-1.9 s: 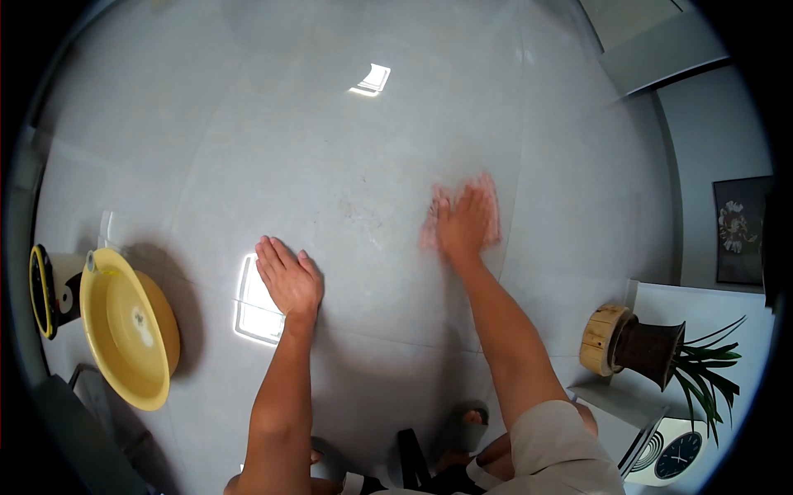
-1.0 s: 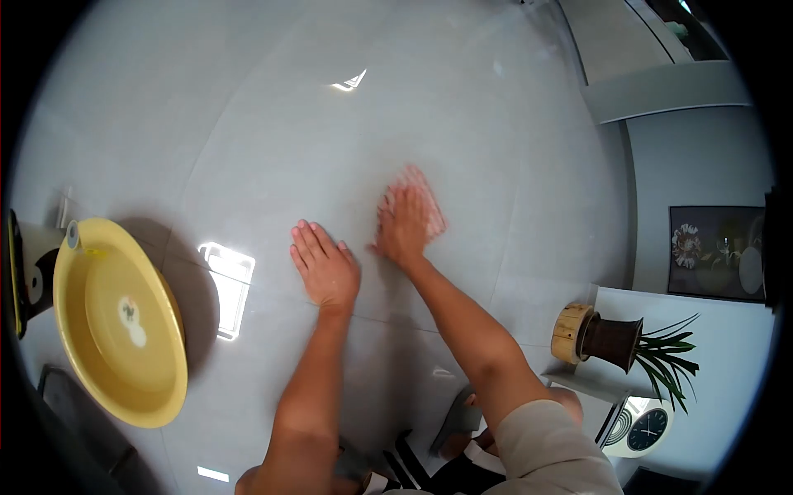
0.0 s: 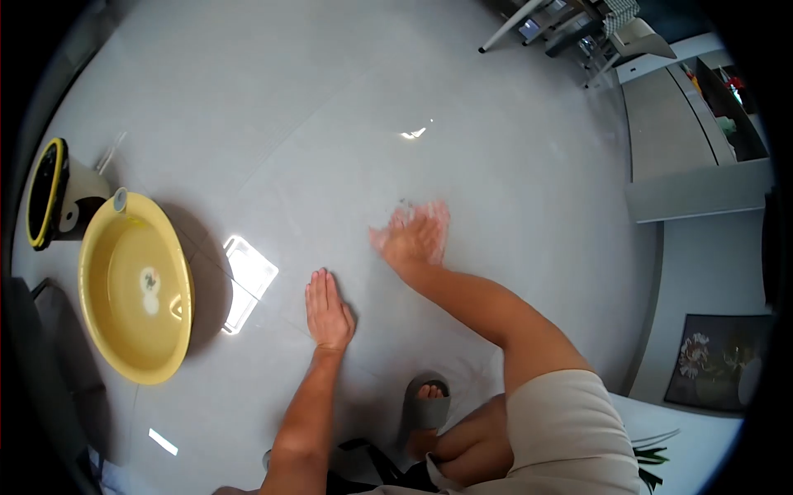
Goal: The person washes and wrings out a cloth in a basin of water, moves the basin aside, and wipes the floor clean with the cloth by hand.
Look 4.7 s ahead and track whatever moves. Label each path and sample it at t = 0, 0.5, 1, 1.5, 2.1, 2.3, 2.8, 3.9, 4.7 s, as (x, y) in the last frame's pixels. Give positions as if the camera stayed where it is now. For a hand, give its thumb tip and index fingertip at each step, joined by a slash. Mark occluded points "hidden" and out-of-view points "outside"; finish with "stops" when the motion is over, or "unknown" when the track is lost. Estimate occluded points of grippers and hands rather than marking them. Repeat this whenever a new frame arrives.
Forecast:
pink patterned cloth: (418, 228) (408, 214) (440, 231) (505, 299) (503, 265) (531, 284) (462, 215) (417, 222) (349, 168)
left hand: (335, 302)/(327, 273) (337, 299)/(331, 270) (363, 274)/(354, 246) (394, 264)/(394, 237) (394, 264)/(392, 239) (405, 259)/(403, 235) (380, 260)/(380, 234) (334, 257)/(341, 227) (291, 221)/(271, 199)
right hand: (390, 222)/(424, 211) (384, 210)/(406, 195) (417, 222)/(437, 211) (494, 288)/(516, 286) (490, 261)/(507, 251) (524, 268)/(540, 267) (444, 216)/(453, 199) (396, 217)/(415, 201) (360, 194)/(381, 183)

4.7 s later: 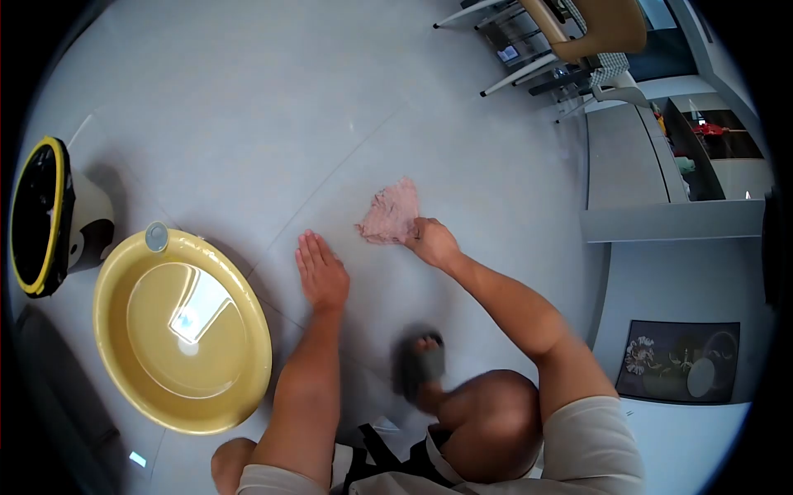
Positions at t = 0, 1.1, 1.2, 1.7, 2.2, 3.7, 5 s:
pink patterned cloth: (392, 215) (373, 189) (371, 188) (349, 181) (406, 181) hidden hidden
left hand: (333, 257)/(315, 236) (335, 226)/(333, 209) (336, 209)/(332, 195) (298, 212)/(295, 196) (314, 208)/(313, 191) unknown
right hand: (404, 242)/(417, 231) (379, 179)/(375, 178) (377, 178)/(372, 177) (354, 168)/(349, 166) (413, 171)/(406, 163) unknown

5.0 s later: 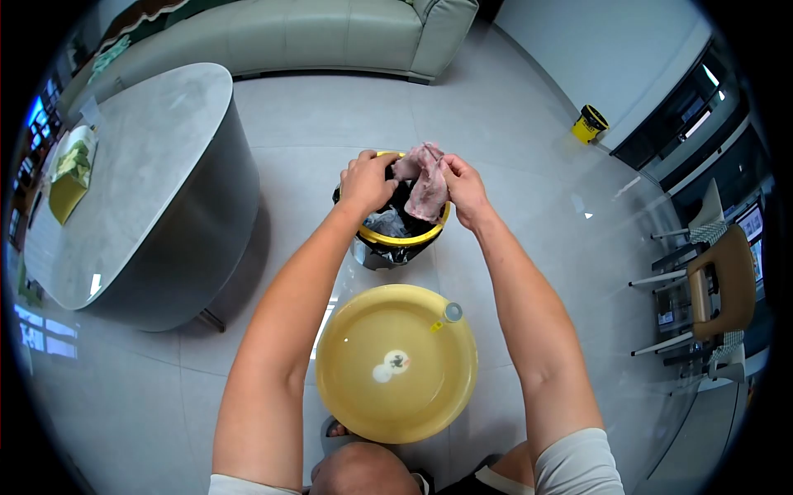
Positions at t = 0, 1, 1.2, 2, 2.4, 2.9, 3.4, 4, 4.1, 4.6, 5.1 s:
pink patterned cloth: (424, 181) (442, 165) (452, 164) (454, 180) (514, 215) (598, 360) (561, 454) (548, 455) (551, 431) outside (569, 460)
left hand: (392, 183)/(395, 153) (371, 198)/(380, 193) (373, 205)/(381, 195) (399, 184)/(403, 153) (488, 210)/(488, 204) (594, 350)/(598, 345) (557, 447)/(562, 442) (532, 417)/(532, 412) (533, 405)/(528, 403) (551, 428)/(557, 420) (552, 436)/(561, 425)
right hand: (437, 159)/(429, 162) (468, 140)/(461, 135) (469, 139)/(461, 135) (473, 148)/(461, 147) (530, 198)/(533, 183) (611, 363)/(625, 342) (571, 460)/(576, 453) (545, 443)/(557, 447) (545, 422)/(559, 420) outside (567, 452)/(577, 451)

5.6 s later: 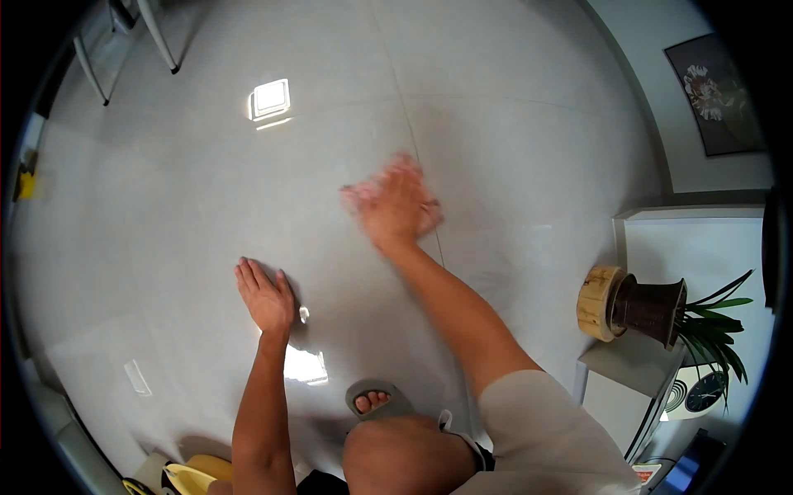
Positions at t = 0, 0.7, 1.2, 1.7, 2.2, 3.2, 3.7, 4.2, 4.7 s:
pink patterned cloth: (394, 200) (425, 202) (426, 187) (422, 189) (345, 247) (260, 299) (226, 332) (171, 361) (205, 345)
left hand: (276, 274)/(249, 261) (325, 256)/(310, 231) (360, 237)/(350, 212) (361, 285)/(357, 256) (229, 304)/(209, 290) (201, 341)/(200, 338) (196, 391)/(177, 383) (167, 405)/(161, 398) (165, 396)/(154, 385)
right hand: (367, 194)/(393, 171) (403, 209)/(420, 180) (405, 196)/(416, 167) (398, 186)/(418, 162) (326, 263)/(333, 228) (250, 319)/(244, 286) (233, 357)/(216, 322) (174, 381)/(159, 351) (207, 358)/(193, 329)

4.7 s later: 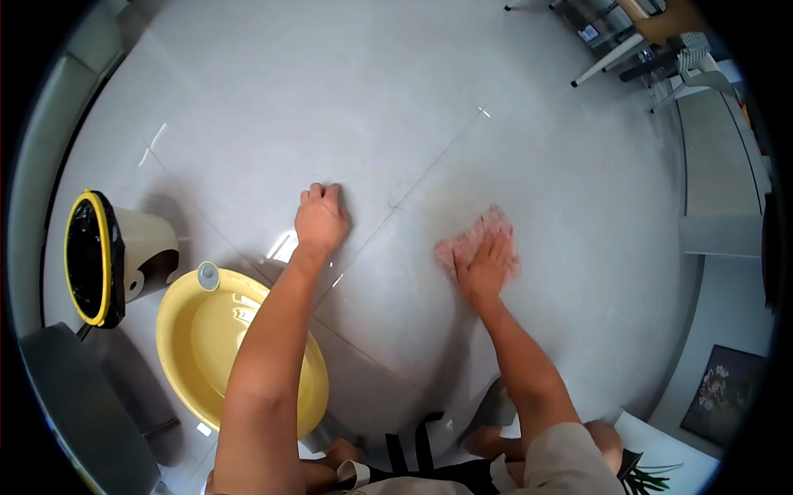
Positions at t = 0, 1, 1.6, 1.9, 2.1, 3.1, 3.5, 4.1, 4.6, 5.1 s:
pink patterned cloth: (480, 246) (433, 218) (401, 215) (368, 219) (310, 213) (64, 237) (61, 234) (59, 222) (84, 205) (462, 211)
left hand: (336, 214)/(335, 191) (397, 190)/(402, 173) (342, 188)/(340, 191) (279, 184)/(278, 186) (225, 169)/(224, 172) (78, 280)/(74, 262) (91, 289)/(90, 277) (66, 271)/(59, 250) (62, 251)/(64, 222) (347, 203)/(360, 172)
right hand: (453, 251)/(487, 227) (407, 233)/(433, 199) (381, 226)/(387, 198) (356, 218)/(356, 195) (311, 200)/(308, 179) (48, 222)/(46, 202) (45, 216)/(43, 195) (40, 197)/(43, 177) (67, 177)/(71, 158) (479, 194)/(484, 169)

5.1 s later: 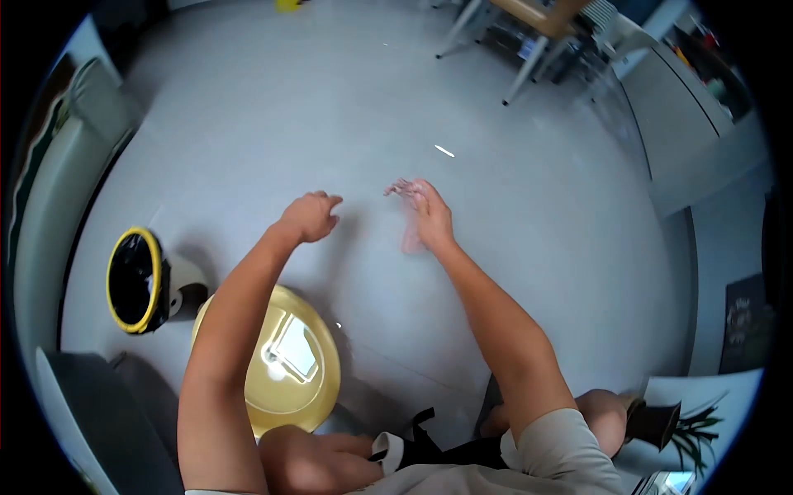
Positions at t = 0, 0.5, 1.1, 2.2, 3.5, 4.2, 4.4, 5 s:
pink patterned cloth: (410, 210) (478, 266) (498, 269) (546, 326) (563, 340) (523, 294) (494, 247) (505, 245)
left hand: (333, 219)/(338, 200) (403, 265)/(398, 243) (444, 258)/(445, 242) (469, 269)/(470, 254) (475, 262)/(474, 248) (464, 258)/(465, 240) (457, 260)/(459, 240) (467, 257)/(459, 239)
right hand: (417, 195)/(418, 180) (448, 267)/(459, 247) (510, 268)/(512, 265) (547, 333)/(560, 323) (558, 334)/(571, 334) (507, 294)/(524, 284) (476, 246)/(492, 232) (489, 241)/(504, 228)

